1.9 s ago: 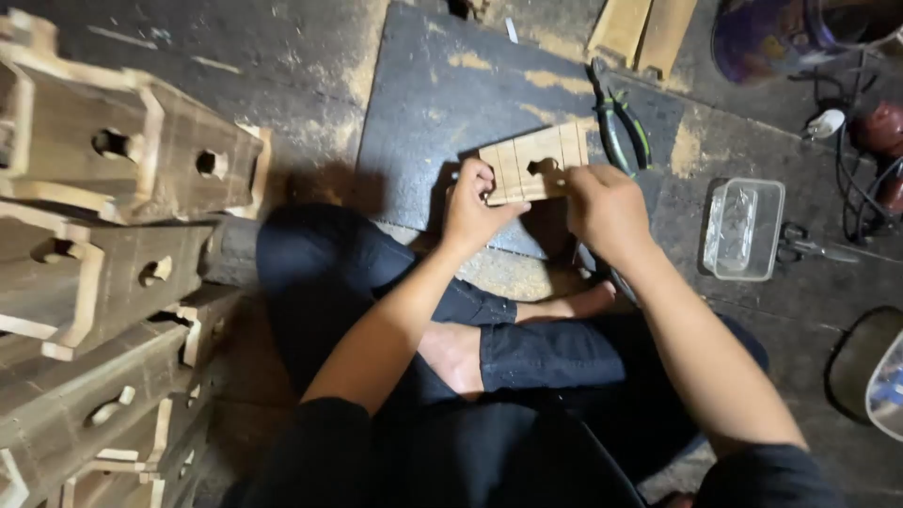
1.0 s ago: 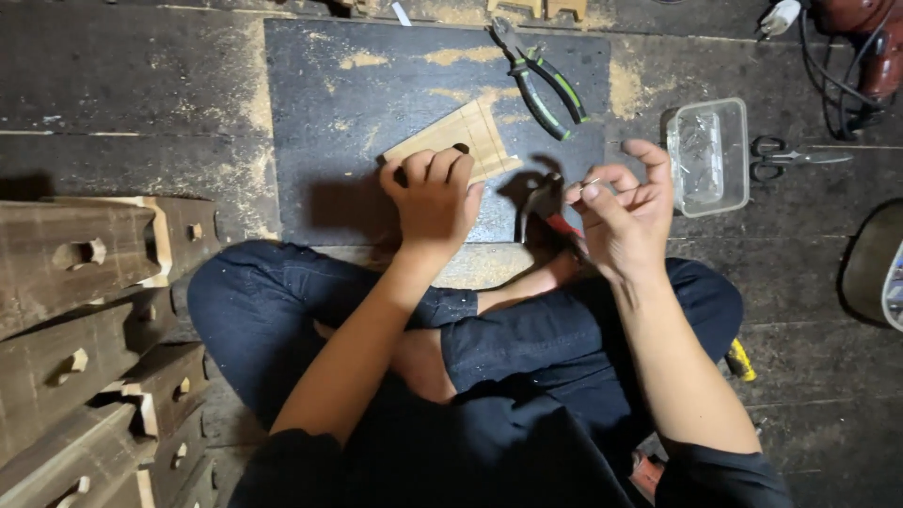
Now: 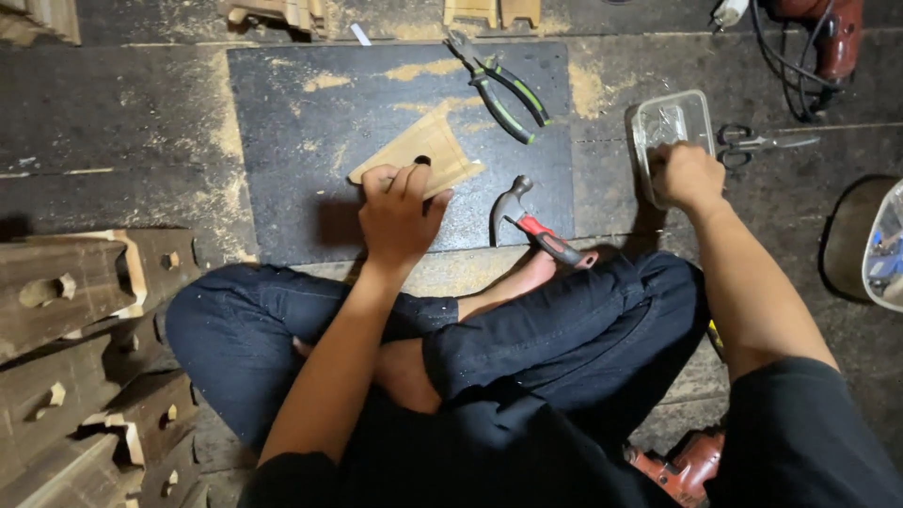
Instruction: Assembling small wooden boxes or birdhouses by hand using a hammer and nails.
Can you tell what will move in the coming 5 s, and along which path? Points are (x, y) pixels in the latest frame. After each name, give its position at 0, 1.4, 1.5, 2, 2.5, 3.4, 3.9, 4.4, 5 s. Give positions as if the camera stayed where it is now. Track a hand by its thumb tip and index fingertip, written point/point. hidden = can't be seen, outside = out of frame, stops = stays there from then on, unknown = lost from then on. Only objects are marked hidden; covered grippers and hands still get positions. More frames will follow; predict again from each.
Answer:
tapered wooden box with keyhole cutouts: (420, 158) (409, 169) (408, 170) (410, 167) (411, 168) (407, 165) (417, 163) (398, 146) (394, 141)
left hand: (451, 192)/(427, 174) (439, 198)/(423, 180) (440, 197)/(422, 180) (440, 198)/(426, 180) (440, 197)/(424, 178) (422, 201)/(421, 184) (446, 196)/(433, 173) (418, 178)/(336, 163) (423, 165)/(337, 148)
right hand: (660, 169)/(656, 165) (470, 174)/(474, 170) (470, 175)/(474, 169) (482, 166)/(486, 164) (483, 177)/(478, 168) (459, 182)/(436, 160) (468, 176)/(476, 122) (450, 172)/(480, 147) (449, 160)/(480, 151)

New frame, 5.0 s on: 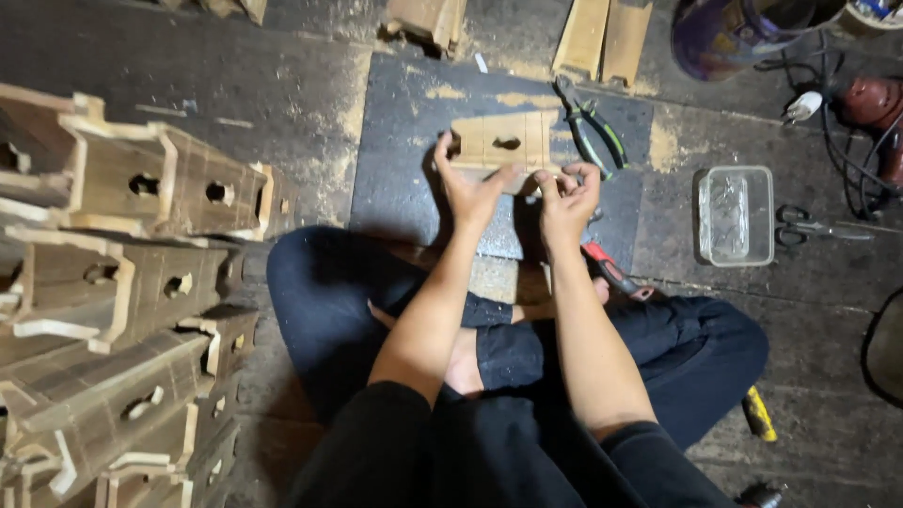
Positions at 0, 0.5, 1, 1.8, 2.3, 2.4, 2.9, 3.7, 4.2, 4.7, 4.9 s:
tapered wooden box with keyhole cutouts: (502, 143) (503, 154) (505, 147) (496, 144) (497, 124) (494, 123) (486, 123) (485, 114) (486, 126) (487, 115) (486, 126)
claw hammer with red and black handle: (598, 255) (598, 255) (598, 255) (598, 255) (595, 240) (597, 242) (582, 210) (491, 142) (500, 123) (478, 142) (515, 132)
left hand: (525, 165)/(453, 138) (482, 118)/(459, 133) (483, 107)/(460, 133) (487, 100)/(450, 114) (497, 174)/(478, 159) (473, 167)/(466, 152) (452, 158)/(451, 148) (456, 158)/(453, 147) (459, 166)/(449, 145) (458, 164)/(457, 152) (459, 169)/(455, 159)
right hand: (543, 169)/(571, 168) (529, 189)/(552, 192) (521, 186)/(540, 185) (524, 200)/(526, 183) (573, 246)/(596, 226) (575, 258)/(595, 238) (581, 234)/(579, 209) (495, 167)/(493, 152) (508, 151)/(504, 133) (484, 166)/(482, 142) (516, 170)/(526, 136)

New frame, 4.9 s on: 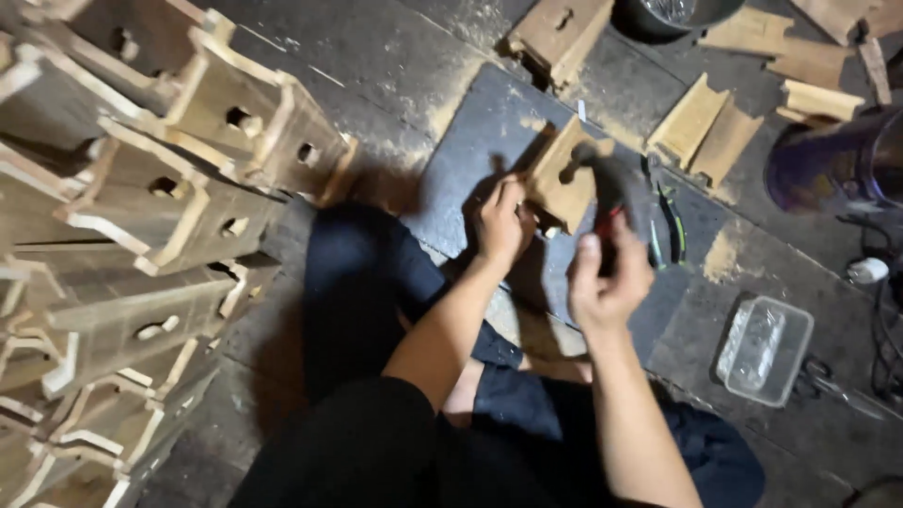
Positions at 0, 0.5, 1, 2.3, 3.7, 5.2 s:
tapered wooden box with keyhole cutouts: (564, 175) (562, 173) (563, 172) (587, 203) (576, 242) (572, 237)
claw hammer with red and black handle: (614, 212) (594, 203) (586, 209) (597, 341) stops
left hand: (521, 204)/(523, 194) (519, 203)/(522, 179) (520, 203)/(516, 196) (592, 176)/(625, 174) (530, 275)/(551, 206) (529, 272)/(542, 214)
right hand: (592, 241)/(616, 213) (584, 226)/(590, 205) (569, 232)/(575, 218) (613, 379)/(601, 348) (762, 356)/(767, 358) (584, 263)/(588, 266)

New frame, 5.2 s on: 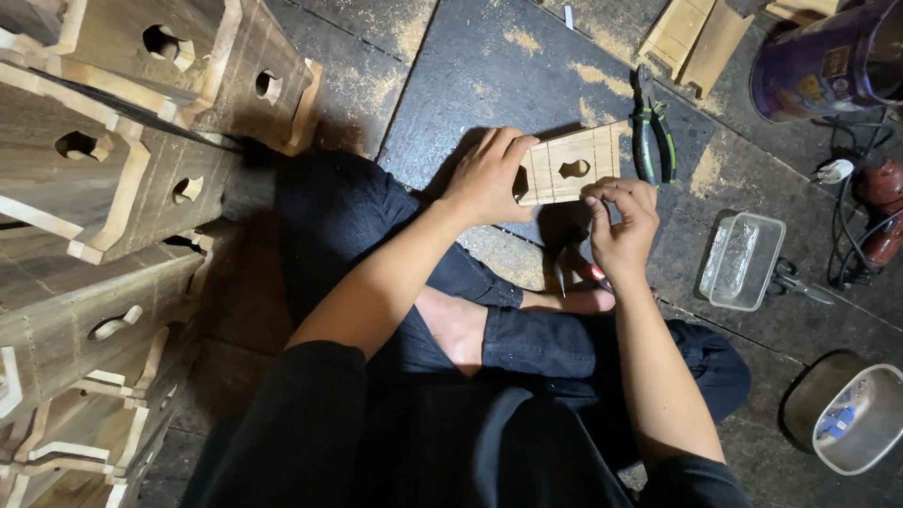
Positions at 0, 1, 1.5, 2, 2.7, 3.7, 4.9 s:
tapered wooden box with keyhole cutouts: (570, 167) (593, 165) (584, 160) (588, 164) (594, 159) (586, 183) (584, 180)
claw hammer with red and black handle: (590, 272) (601, 261) (617, 229) (676, 240) (643, 244) (644, 271) (644, 271)
left hand: (525, 209)/(535, 144) (567, 201)/(588, 161) (562, 207)/(585, 162) (559, 210)/(578, 166) (574, 207)/(589, 155) (540, 218)/(552, 182) (546, 218)/(553, 184)
right hand: (586, 194)/(591, 196) (612, 287)/(617, 270) (623, 261)/(625, 229) (663, 283)/(682, 254) (642, 271)/(644, 248) (715, 255)/(714, 284) (765, 221)/(766, 228)

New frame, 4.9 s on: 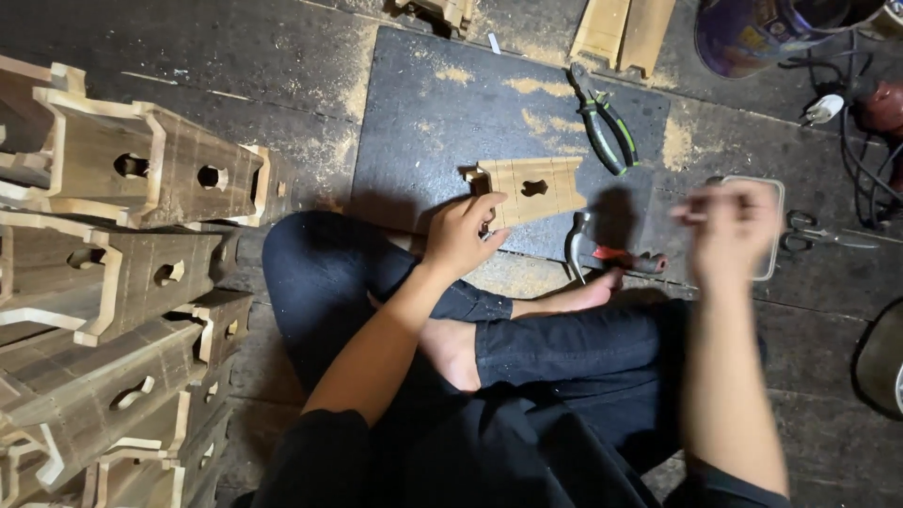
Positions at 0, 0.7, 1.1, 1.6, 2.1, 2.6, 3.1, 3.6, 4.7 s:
claw hammer with red and black handle: (607, 255) (607, 255) (607, 255) (607, 255) (607, 255) (607, 255) (605, 255) (656, 233) (579, 252)
left hand: (506, 231)/(504, 199) (504, 236)/(505, 201) (504, 234)/(506, 201) (504, 234)/(506, 201) (504, 236)/(505, 203) (507, 233)/(505, 199) (534, 227)/(550, 173) (533, 226)/(546, 172) (527, 225)/(543, 173)
right hand: (716, 186)/(719, 193) (564, 204)/(562, 205) (545, 210)/(545, 217) (543, 208)/(548, 206) (548, 212)/(553, 212) (536, 215)/(539, 207) (616, 279)/(612, 251) (655, 266)/(663, 230) (578, 279)/(579, 253)

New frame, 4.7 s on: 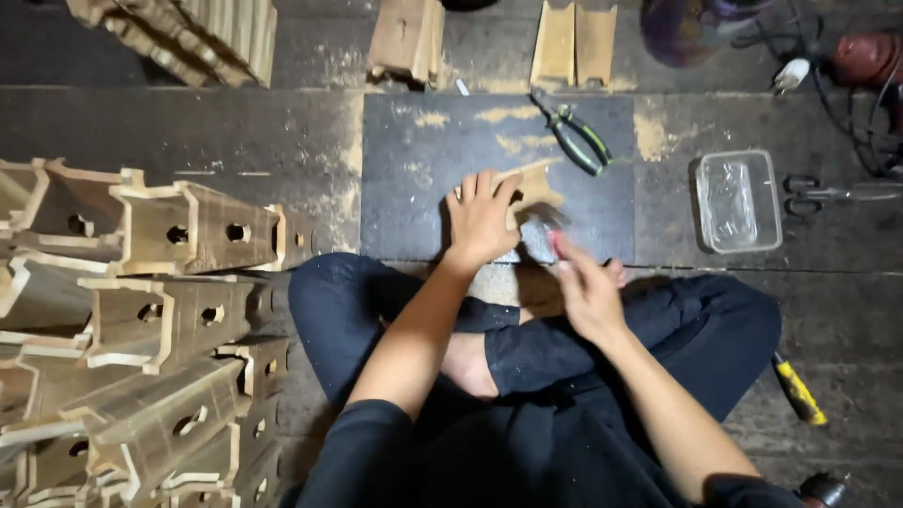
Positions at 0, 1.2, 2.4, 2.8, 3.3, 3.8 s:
tapered wooden box with keyhole cutouts: (514, 193) (511, 198) (510, 285) (517, 303) (544, 366) (485, 389)
left hand: (512, 230)/(516, 182) (515, 234)/(513, 188) (479, 330)/(479, 291) (395, 358)/(376, 265) (509, 383)/(510, 324) (445, 387)/(450, 329)
right hand: (562, 268)/(557, 245) (576, 250)/(571, 242) (550, 302)/(591, 218) (542, 344)/(580, 265) (578, 329)/(578, 286) (868, 345)/(844, 235)

